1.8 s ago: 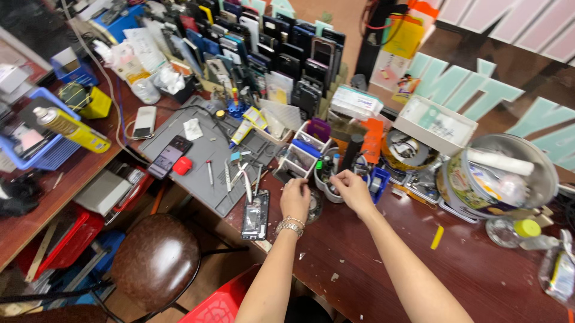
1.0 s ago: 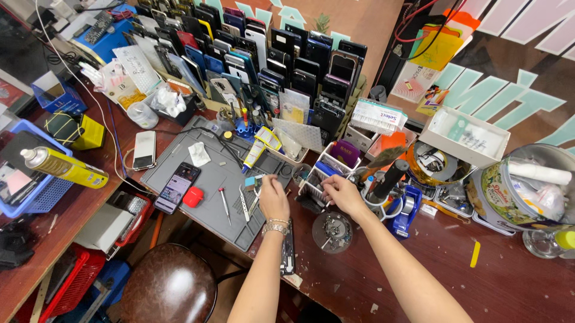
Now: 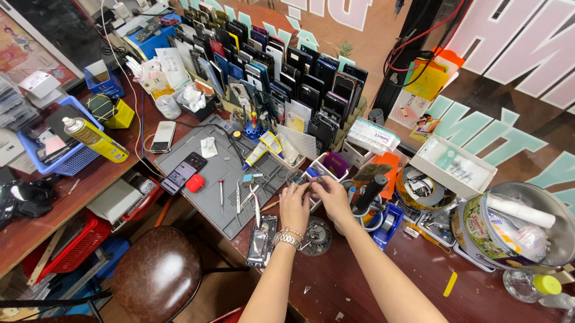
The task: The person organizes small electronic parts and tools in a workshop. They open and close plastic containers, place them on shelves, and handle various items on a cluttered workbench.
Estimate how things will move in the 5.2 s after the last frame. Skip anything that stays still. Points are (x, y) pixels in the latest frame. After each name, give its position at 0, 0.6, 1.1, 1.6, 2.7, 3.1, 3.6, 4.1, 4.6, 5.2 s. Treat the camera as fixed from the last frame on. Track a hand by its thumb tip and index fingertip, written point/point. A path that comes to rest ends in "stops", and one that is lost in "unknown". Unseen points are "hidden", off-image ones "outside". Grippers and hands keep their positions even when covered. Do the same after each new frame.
pink-capped silver screwdriver: (221, 195) (221, 195) (221, 195) (221, 195) (221, 195) (221, 200) (229, 160) (252, 115) (249, 124) (249, 131)
grey precision screwdrivers: (312, 180) (310, 179) (292, 153) (265, 131) stops
left hand: (307, 193)/(307, 185) (290, 192)/(289, 190) (270, 156)/(273, 155) (237, 140)/(240, 140) (255, 156)/(255, 158) (225, 203)/(235, 199) (242, 164)/(245, 159) (248, 135)/(246, 137) (247, 137)/(244, 141) (267, 155)/(269, 162)
right hand: (314, 184)/(312, 180) (317, 176)/(314, 173) (292, 149)/(292, 144) (254, 131)/(256, 127) (252, 186)/(254, 185) (245, 186)/(247, 183) (241, 171)/(242, 168) (258, 126)/(261, 124) (253, 132)/(257, 129) (270, 158)/(272, 156)

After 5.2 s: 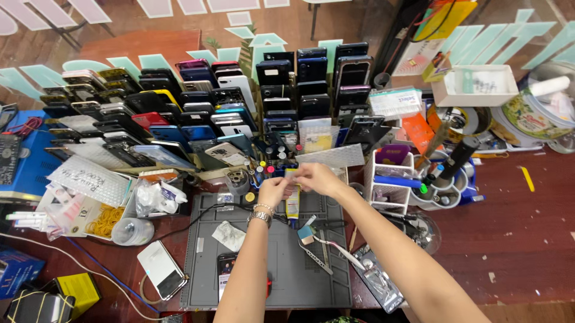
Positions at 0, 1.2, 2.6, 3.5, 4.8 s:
thin wooden-handled tool: (353, 238) (353, 238) (344, 233) (438, 190) hidden
left hand: (288, 177)/(292, 183) (389, 153)/(391, 146) (346, 219)/(339, 214) (419, 197)/(417, 189) (397, 192)/(397, 193)
right hand: (300, 181)/(297, 177) (424, 148)/(428, 144) (378, 188)/(380, 181) (456, 180)/(458, 176) (413, 197)/(413, 201)

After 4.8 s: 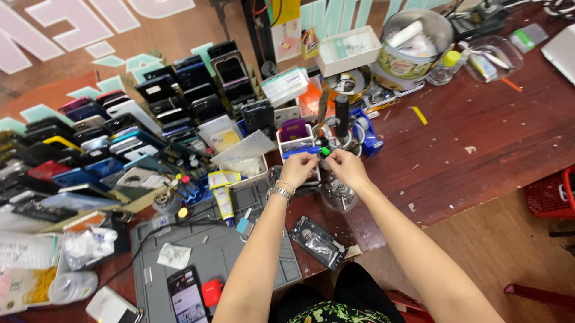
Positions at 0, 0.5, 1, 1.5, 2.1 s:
blue tape dispenser: (367, 132) (367, 128) (374, 124) (381, 130) (381, 130)
flat yellow strip: (420, 115) (420, 115) (420, 115) (407, 118) (426, 119)
left hand: (315, 160)/(317, 161) (351, 158)/(352, 158) (365, 140)/(359, 138) (421, 125)/(417, 122) (458, 104)/(455, 101)
right hand: (327, 160)/(330, 163) (363, 149)/(368, 143) (374, 145)/(372, 143) (422, 124)/(414, 121) (540, 77)/(531, 69)

